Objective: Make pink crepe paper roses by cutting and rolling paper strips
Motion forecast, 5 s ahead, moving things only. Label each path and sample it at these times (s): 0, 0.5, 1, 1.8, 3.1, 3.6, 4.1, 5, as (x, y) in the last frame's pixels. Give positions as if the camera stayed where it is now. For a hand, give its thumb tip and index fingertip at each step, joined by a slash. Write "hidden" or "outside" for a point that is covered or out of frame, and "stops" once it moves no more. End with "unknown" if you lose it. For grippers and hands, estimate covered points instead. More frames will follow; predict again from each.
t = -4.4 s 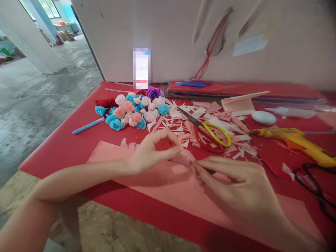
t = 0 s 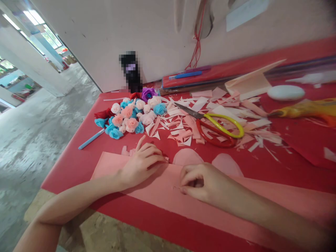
thin wire stem with pink paper tip: (178, 188) (178, 188) (178, 188) (178, 187) (179, 188) (174, 172) (162, 170) (171, 161)
small pink crepe paper petal: (165, 160) (165, 160) (165, 160) (165, 160) (162, 160) (160, 162) (158, 164) (169, 162)
left hand: (163, 162)/(165, 161) (162, 162)/(165, 162) (161, 163)/(166, 161) (161, 161)/(165, 161) (159, 155)/(160, 157) (160, 160)/(160, 161) (160, 157)/(157, 157) (167, 163)/(165, 159)
right hand: (182, 187)/(184, 197) (183, 187)/(185, 198) (183, 187)/(185, 198) (183, 187)/(185, 197) (182, 188)/(188, 199) (178, 171)/(178, 180) (169, 172)/(159, 176) (177, 165)/(172, 170)

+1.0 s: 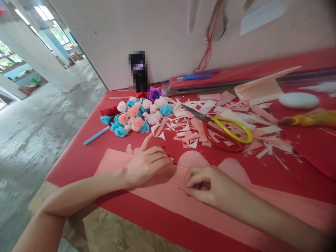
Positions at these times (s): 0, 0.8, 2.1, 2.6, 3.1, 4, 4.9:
thin wire stem with pink paper tip: (182, 189) (182, 189) (182, 189) (182, 173) (171, 169) (180, 161) (180, 160)
left hand: (166, 163)/(171, 162) (166, 161)/(170, 161) (164, 155)/(165, 157) (167, 160)/(166, 161) (170, 157)/(165, 156) (174, 163)/(172, 159) (175, 158)/(174, 161)
right hand: (187, 189)/(189, 200) (187, 188)/(189, 199) (186, 190)/(191, 201) (185, 172)/(185, 181) (178, 172)/(168, 176) (186, 166)/(181, 171) (186, 162)/(179, 166)

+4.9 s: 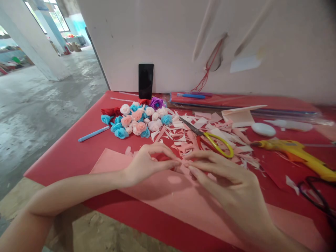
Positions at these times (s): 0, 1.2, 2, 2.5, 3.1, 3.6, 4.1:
thin wire stem with pink paper tip: (186, 165) (186, 173) (184, 175) (185, 175) (185, 177) (187, 173) (186, 181)
small pink crepe paper petal: (182, 167) (182, 167) (181, 169) (182, 170) (183, 171) (184, 168) (184, 175)
left hand: (180, 163)/(178, 166) (181, 169)/(182, 170) (179, 170)/(187, 173) (183, 176)/(186, 176) (183, 175)/(187, 178) (173, 155)/(189, 167) (183, 178)/(186, 178)
right hand: (190, 168)/(186, 171) (193, 176)/(186, 181) (181, 178)/(182, 193) (183, 177)/(190, 198) (183, 175)/(181, 172) (184, 172)/(187, 176) (183, 180)/(191, 183)

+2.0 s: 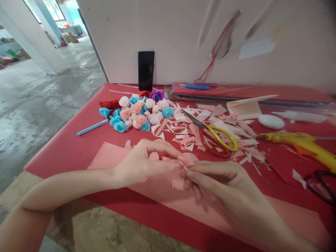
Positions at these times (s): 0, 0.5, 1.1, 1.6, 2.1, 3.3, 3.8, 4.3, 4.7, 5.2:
thin wire stem with pink paper tip: (185, 169) (187, 169) (187, 171) (189, 167) (188, 175) (189, 178) (188, 182) (188, 178) stops
small pink crepe paper petal: (182, 162) (184, 164) (185, 164) (186, 161) (186, 168) (185, 172) (182, 178) (183, 172) (183, 169) (185, 173)
left hand: (180, 163)/(189, 166) (185, 169)/(188, 169) (184, 168)/(189, 171) (174, 147)/(191, 160) (185, 172)/(188, 171) (186, 180)/(188, 178) (189, 185)/(189, 188) (179, 174)/(186, 177) (179, 170)/(186, 173) (185, 172)/(184, 176)
right hand: (183, 171)/(183, 187) (185, 171)/(192, 192) (185, 168)/(183, 165) (186, 166)/(189, 169) (185, 173)/(193, 176) (184, 178)/(191, 183) (181, 186)/(189, 189) (185, 181)/(190, 184) (183, 177)/(192, 183) (182, 177)/(187, 180)

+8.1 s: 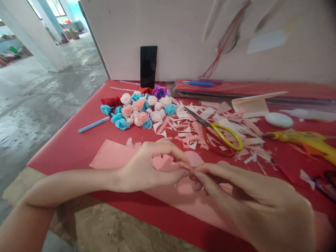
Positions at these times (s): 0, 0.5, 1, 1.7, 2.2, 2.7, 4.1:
small pink crepe paper petal: (187, 167) (189, 163) (189, 163) (189, 165) (187, 165) (186, 166) (183, 174)
left hand: (187, 173)/(188, 171) (187, 168)/(192, 169) (189, 170)/(195, 170) (189, 174)/(194, 169) (189, 168)/(185, 170) (188, 170)/(181, 173) (175, 164)/(192, 166)
right hand: (204, 170)/(195, 175) (202, 167)/(199, 183) (201, 166)/(198, 177) (199, 168)/(200, 176) (193, 174)/(192, 173) (198, 173)/(192, 175) (189, 174)/(189, 176)

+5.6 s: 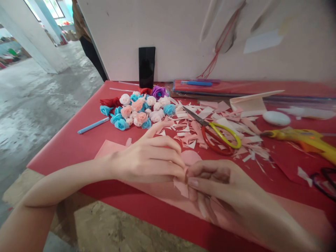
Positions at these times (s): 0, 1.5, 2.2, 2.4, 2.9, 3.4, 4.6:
thin wire stem with pink paper tip: (187, 178) (197, 199) (189, 185) (188, 187) (189, 192) (197, 204) (187, 199)
small pink crepe paper petal: (181, 185) (187, 201) (184, 192) (183, 192) (186, 196) (186, 203) (184, 202)
left hand: (178, 173)/(180, 179) (185, 188)/(181, 198) (185, 184)/(190, 183) (184, 188)/(185, 184) (187, 186)/(183, 190) (186, 192)/(183, 198) (179, 198)/(183, 195)
right hand: (184, 180)/(188, 183) (186, 195)/(193, 208) (180, 191)/(189, 200) (181, 188)/(188, 198) (188, 190)/(188, 201) (185, 191)/(195, 213) (183, 198)/(197, 212)

